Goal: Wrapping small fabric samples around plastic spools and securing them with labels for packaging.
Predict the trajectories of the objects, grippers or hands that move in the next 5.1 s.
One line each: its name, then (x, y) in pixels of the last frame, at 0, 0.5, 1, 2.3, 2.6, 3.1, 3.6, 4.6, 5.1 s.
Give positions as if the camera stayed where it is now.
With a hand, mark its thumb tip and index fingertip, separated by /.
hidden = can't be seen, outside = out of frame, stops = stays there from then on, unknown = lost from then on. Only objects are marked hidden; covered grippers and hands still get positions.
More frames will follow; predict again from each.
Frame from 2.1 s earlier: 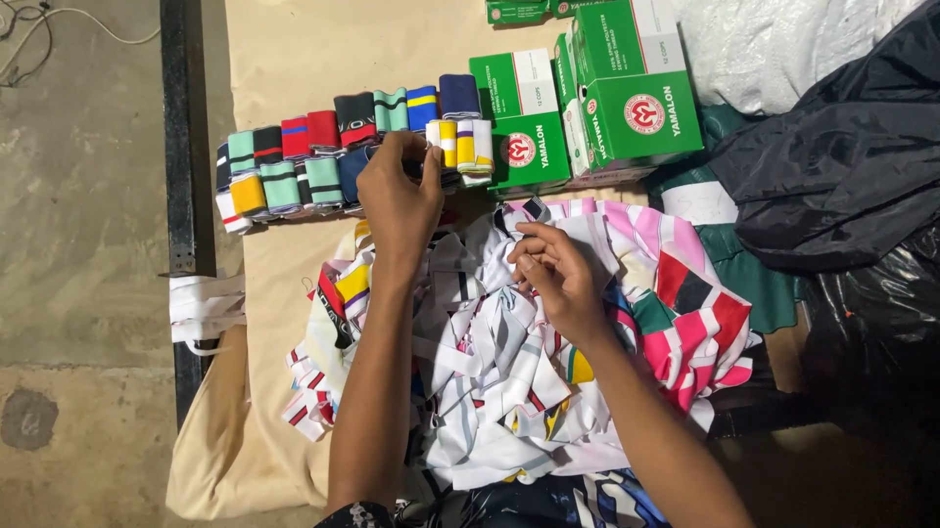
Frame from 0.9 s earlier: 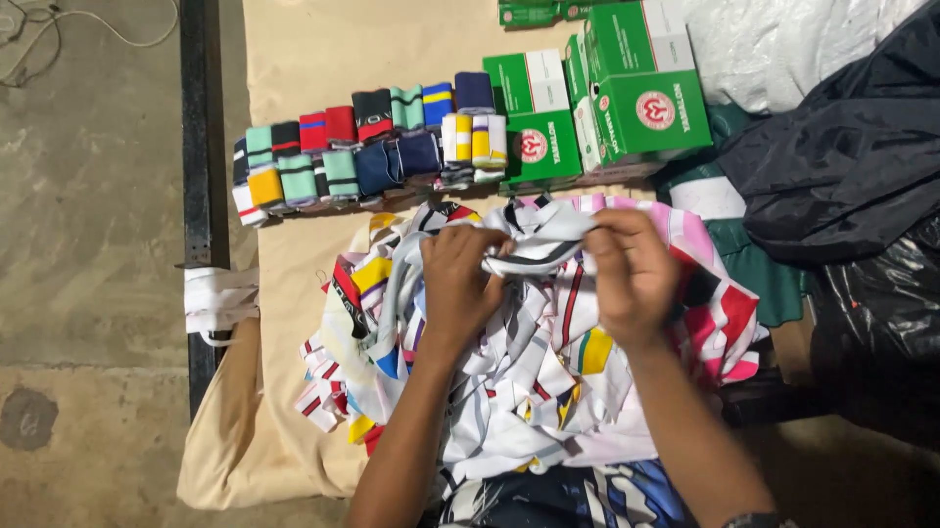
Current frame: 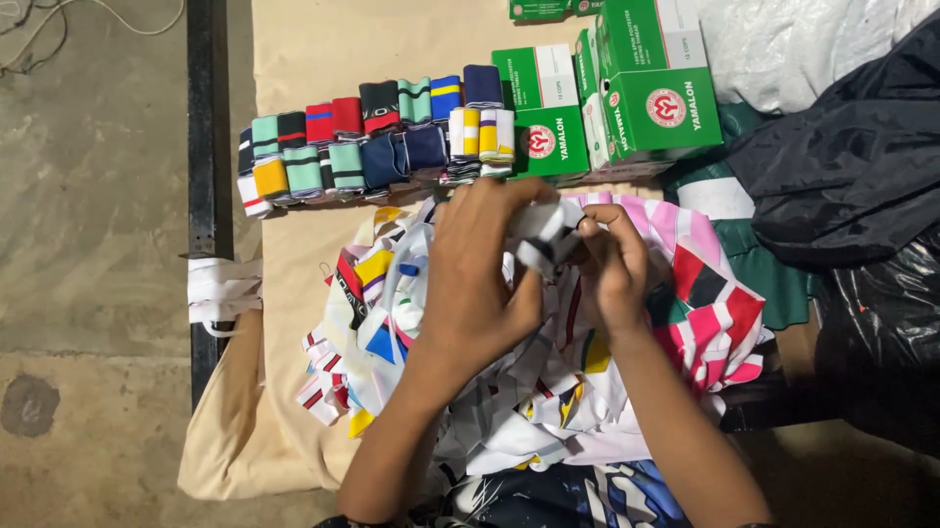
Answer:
white fabric strip with black stripe: (543, 238) (545, 244) (540, 229) (538, 244) (534, 239) (530, 232) (527, 243) stops
left hand: (529, 255)/(553, 194) (524, 294)/(511, 281) (528, 249)/(523, 206) (533, 254)/(541, 238) (532, 254)/(535, 234) (528, 245)/(532, 222) (525, 241)/(528, 234) (531, 249)/(529, 232) (536, 250)/(534, 234)
right hand: (583, 225)/(576, 223) (573, 229)/(569, 223) (556, 233)/(557, 229) (559, 236)/(556, 230) (551, 240)/(545, 233) (540, 244)/(539, 230) (549, 241)/(543, 240) (540, 252)/(539, 242) (545, 245)/(535, 237)

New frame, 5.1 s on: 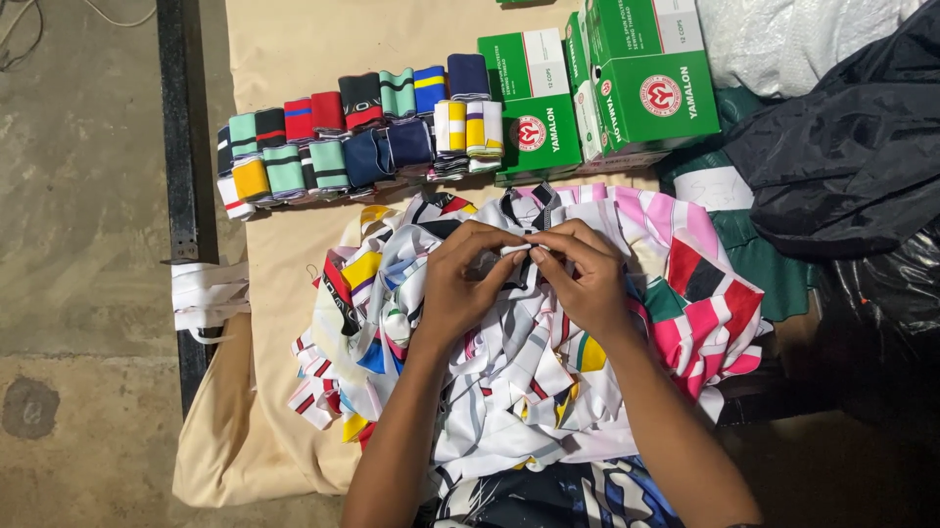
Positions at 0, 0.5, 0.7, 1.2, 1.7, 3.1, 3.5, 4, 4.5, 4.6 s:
white fabric strip with black stripe: (517, 249) (516, 248) (510, 246) (509, 246) (517, 244) (531, 356) (586, 275) (561, 326) (518, 242) (516, 242)
left hand: (526, 252)/(524, 236) (522, 256)/(517, 250) (513, 245)/(512, 244) (508, 243)/(509, 239) (519, 251)/(509, 229) (507, 265)/(521, 212) (582, 393)/(630, 283) (554, 313)/(552, 291) (516, 257)/(513, 237) (513, 254)/(510, 238)
right hand: (536, 246)/(526, 238) (541, 246)/(532, 243) (538, 247)/(520, 238) (532, 250)/(516, 211) (530, 256)/(530, 221) (547, 412)/(533, 412) (548, 398)/(535, 393) (565, 339)/(554, 331) (530, 245)/(526, 229) (529, 239)/(519, 225)

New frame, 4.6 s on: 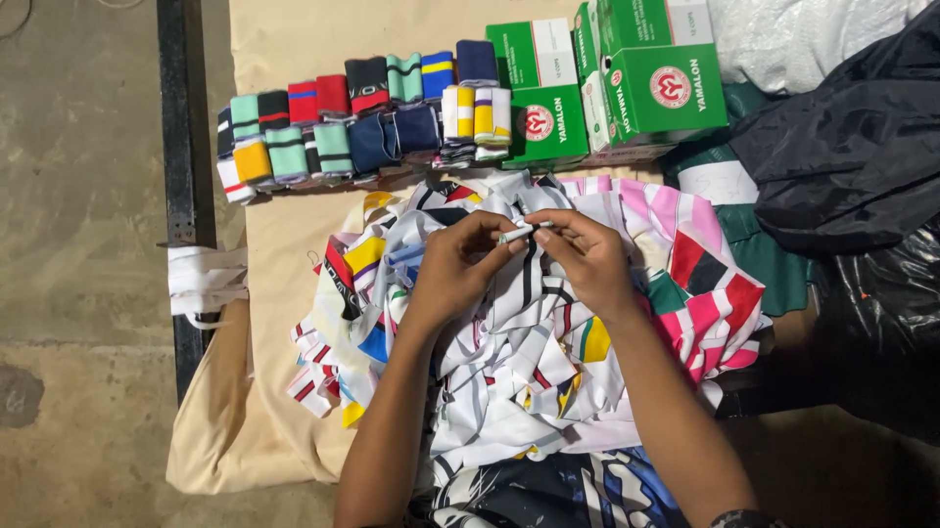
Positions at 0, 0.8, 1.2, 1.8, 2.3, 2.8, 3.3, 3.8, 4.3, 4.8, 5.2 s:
right hand: (536, 231)/(526, 217) (542, 243)/(540, 200) (549, 231)/(525, 225) (539, 235)/(526, 225) (535, 243)/(525, 225) (533, 243)/(532, 234) (536, 244)/(532, 226) (537, 240)/(529, 232) (540, 238)/(529, 228) (534, 249)/(536, 211) (536, 243)/(529, 229)

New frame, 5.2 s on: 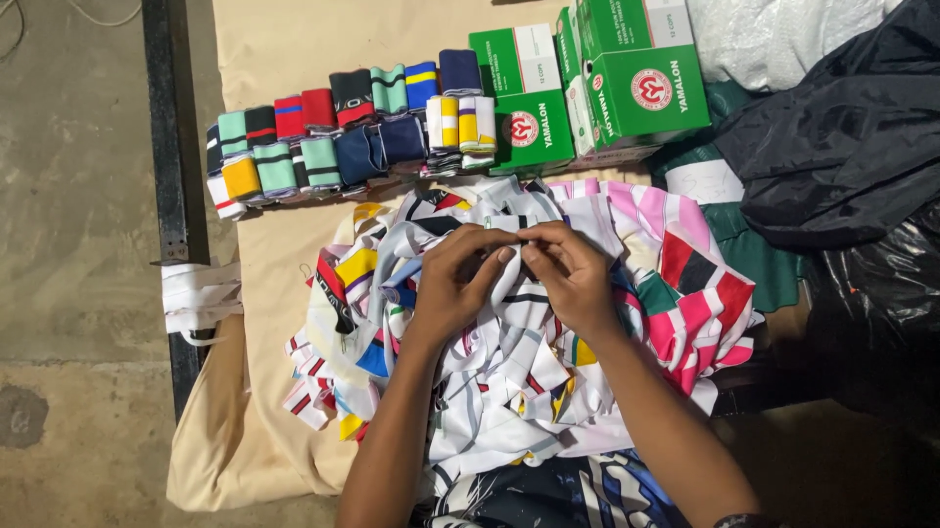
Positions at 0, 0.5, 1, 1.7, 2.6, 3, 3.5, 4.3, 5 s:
left hand: (512, 251)/(520, 234) (514, 250)/(509, 232) (513, 253)/(510, 244) (516, 256)/(515, 243) (508, 256)/(516, 246) (512, 255)/(513, 236) (511, 254)/(515, 237) (504, 248)/(504, 241) (504, 245)/(500, 236)

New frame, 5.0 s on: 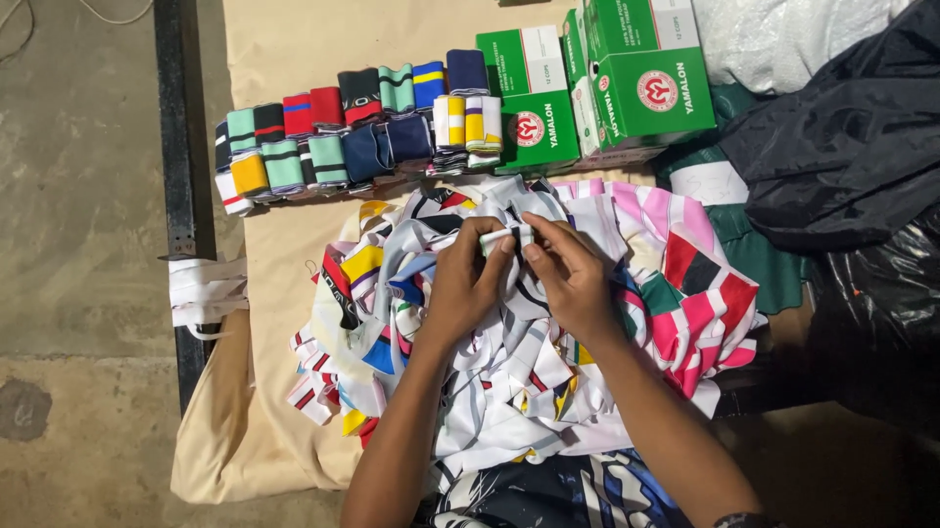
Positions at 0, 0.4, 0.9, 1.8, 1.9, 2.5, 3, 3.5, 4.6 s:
white fabric strip with black stripe: (508, 236) (508, 238) (526, 242) (524, 242) (522, 242) (518, 250) (519, 246) stops
left hand: (509, 243)/(505, 235) (510, 242)/(506, 234) (523, 253)/(530, 227) (520, 253)/(523, 228) (519, 251)/(521, 227) (519, 250)/(524, 238) (515, 249)/(515, 237) (519, 252)/(523, 240) (508, 248)/(506, 211)
right hand: (529, 246)/(524, 215) (523, 251)/(517, 221) (539, 243)/(535, 238) (532, 245)/(528, 228) (530, 245)/(526, 228) (533, 245)/(531, 237) (531, 249)/(532, 241) (539, 243)/(532, 238) (549, 238)/(538, 234)

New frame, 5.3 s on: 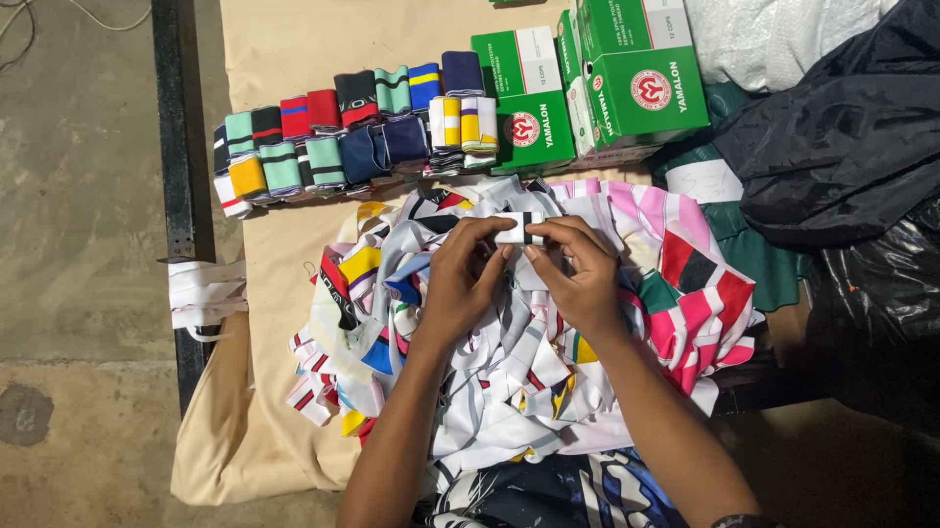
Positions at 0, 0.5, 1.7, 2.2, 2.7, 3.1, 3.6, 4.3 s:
right hand: (528, 242)/(527, 228) (529, 245)/(525, 237) (542, 235)/(549, 223) (526, 243)/(526, 224) (531, 239)/(525, 227) (532, 237)/(524, 230) (543, 240)/(543, 205) (541, 238)/(540, 211)

